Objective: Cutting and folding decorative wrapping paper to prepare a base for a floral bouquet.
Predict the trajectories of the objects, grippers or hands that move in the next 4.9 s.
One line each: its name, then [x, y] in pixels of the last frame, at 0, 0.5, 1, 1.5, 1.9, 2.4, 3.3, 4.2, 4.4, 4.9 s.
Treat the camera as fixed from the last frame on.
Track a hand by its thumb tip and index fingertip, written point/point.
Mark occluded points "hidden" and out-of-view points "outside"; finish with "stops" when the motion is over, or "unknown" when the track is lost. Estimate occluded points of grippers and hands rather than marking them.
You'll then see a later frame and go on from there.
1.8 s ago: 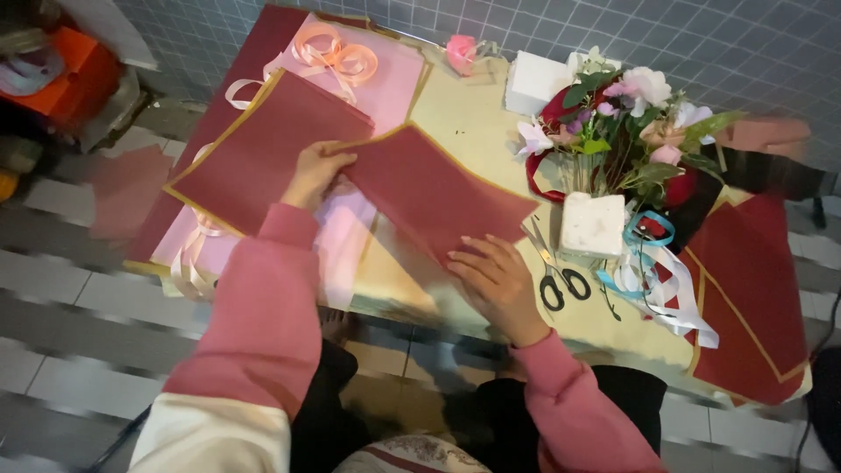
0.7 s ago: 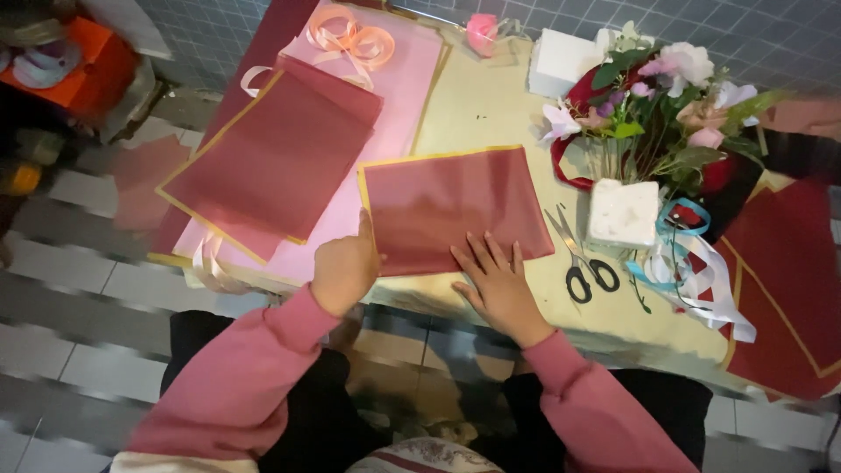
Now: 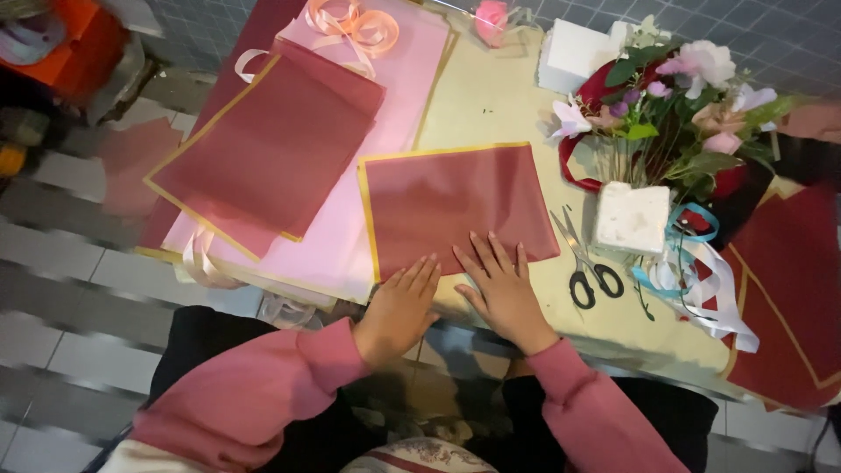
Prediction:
maroon gold-edged wrapping paper sheet: [456, 210] [453, 209] [451, 211] [456, 211] [456, 207] [455, 211] [452, 214] [467, 213] [472, 217] [478, 228]
left hand: [437, 316]/[439, 265] [436, 323]/[437, 272] [443, 334]/[443, 272] [444, 331]/[447, 270] [438, 326]/[447, 270] [439, 326]/[447, 272] [438, 335]/[442, 272] [411, 326]/[392, 288] [409, 308]/[386, 295] [386, 212]/[386, 194]
right hand: [455, 284]/[453, 247] [453, 288]/[450, 251] [443, 306]/[442, 263] [469, 295]/[460, 263] [497, 287]/[482, 265] [533, 278]/[518, 263] [558, 263]/[559, 238] [460, 302]/[451, 264] [468, 301]/[459, 268] [484, 277]/[487, 278]

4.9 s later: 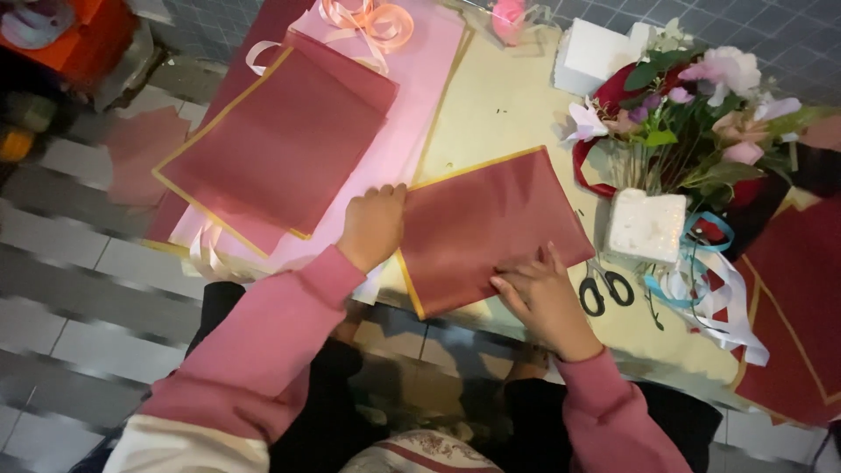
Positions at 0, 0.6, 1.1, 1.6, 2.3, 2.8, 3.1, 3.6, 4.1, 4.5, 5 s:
maroon gold-edged wrapping paper sheet: [490, 230] [499, 250] [493, 257] [493, 256] [494, 253] [494, 246] [492, 245] [491, 244] [494, 241] stops
left hand: [397, 211]/[397, 192] [415, 233]/[401, 232] [411, 253]/[395, 261] [402, 262]/[391, 258] [425, 288]/[426, 252] [434, 302]/[430, 253] [432, 305]/[427, 245] [431, 306]/[423, 257] [442, 266]/[438, 215] [445, 274]/[439, 227] [445, 274]/[442, 228]
right hand: [495, 281]/[497, 281] [460, 268]/[450, 231] [435, 265]/[431, 230] [435, 265]/[429, 229] [442, 246]/[433, 216] [462, 216]/[472, 175] [459, 218]/[463, 179] [456, 222]/[453, 182] [456, 218]/[450, 180] [456, 219]/[449, 179] [450, 229]/[441, 202]

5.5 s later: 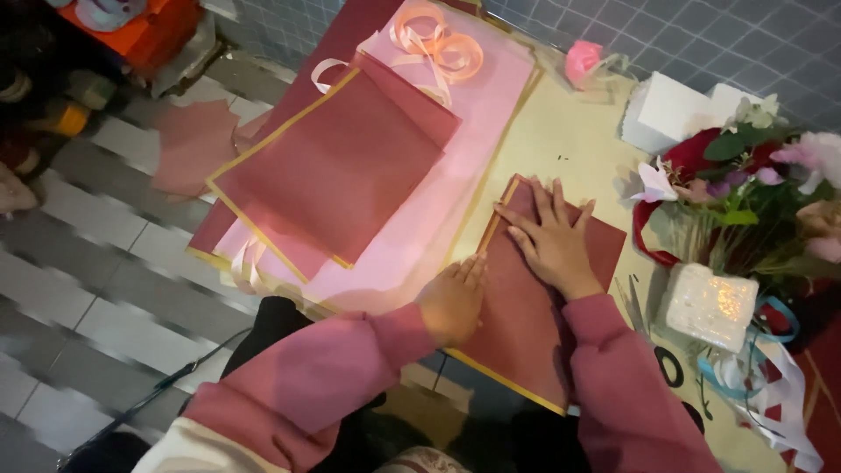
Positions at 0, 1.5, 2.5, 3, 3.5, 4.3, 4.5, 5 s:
maroon gold-edged wrapping paper sheet: [536, 292] [548, 268] [517, 247] [514, 239] [512, 238] [509, 236] [510, 232] [509, 191]
left hand: [479, 324]/[483, 273] [495, 238]/[487, 241] [510, 312]/[526, 268] [506, 302]/[523, 273] [501, 303]/[524, 277] [500, 302]/[525, 275] [506, 289]/[504, 266] [427, 166]/[443, 177]
right hand: [510, 231]/[500, 216] [610, 359]/[616, 350] [560, 343]/[562, 310] [536, 336]/[549, 298] [519, 335]/[525, 303] [606, 290]/[619, 282] [609, 306]/[641, 287] [465, 340]/[466, 294]

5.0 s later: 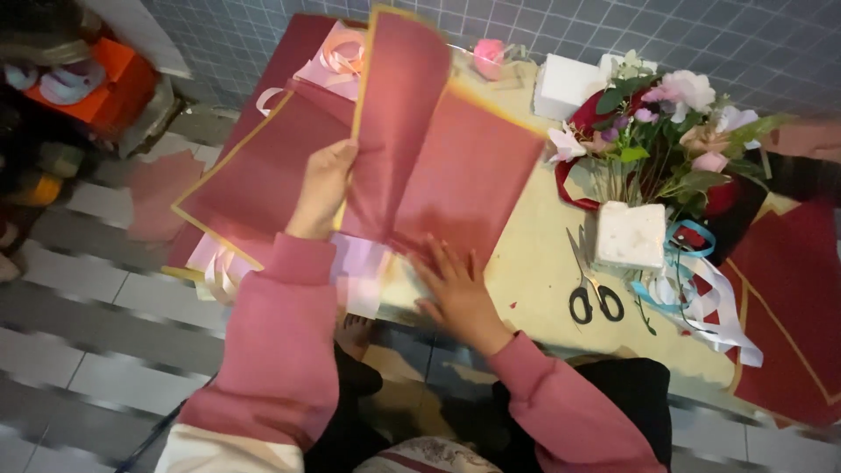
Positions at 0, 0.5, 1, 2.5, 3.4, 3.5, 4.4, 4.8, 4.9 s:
maroon gold-edged wrapping paper sheet: [427, 158] [391, 189] [404, 195] [405, 197] [376, 213] [375, 210] stops
black-handled scissors: [587, 281] [587, 281] [587, 281] [582, 297] [569, 336] [521, 338] [462, 284] stops
left hand: [352, 147]/[368, 154] [282, 169]/[284, 176] [243, 178]/[236, 189] [448, 312]/[458, 274] [445, 305]/[450, 270] [443, 299]/[450, 269] stops
right hand: [422, 299]/[412, 255] [463, 263]/[462, 247] [557, 246]/[568, 233] [580, 298]/[592, 276] [556, 314]/[557, 315] [512, 332]/[517, 343] [468, 301]/[472, 328] stops

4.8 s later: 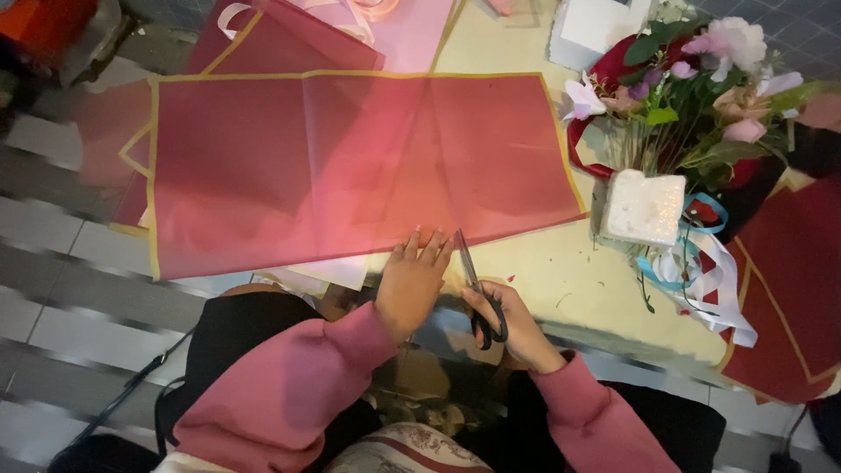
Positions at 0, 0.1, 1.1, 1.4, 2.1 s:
left hand: [440, 281]/[449, 237] [440, 281]/[450, 237] [441, 232]/[447, 204] [438, 238]/[445, 212] [440, 242]/[446, 217]

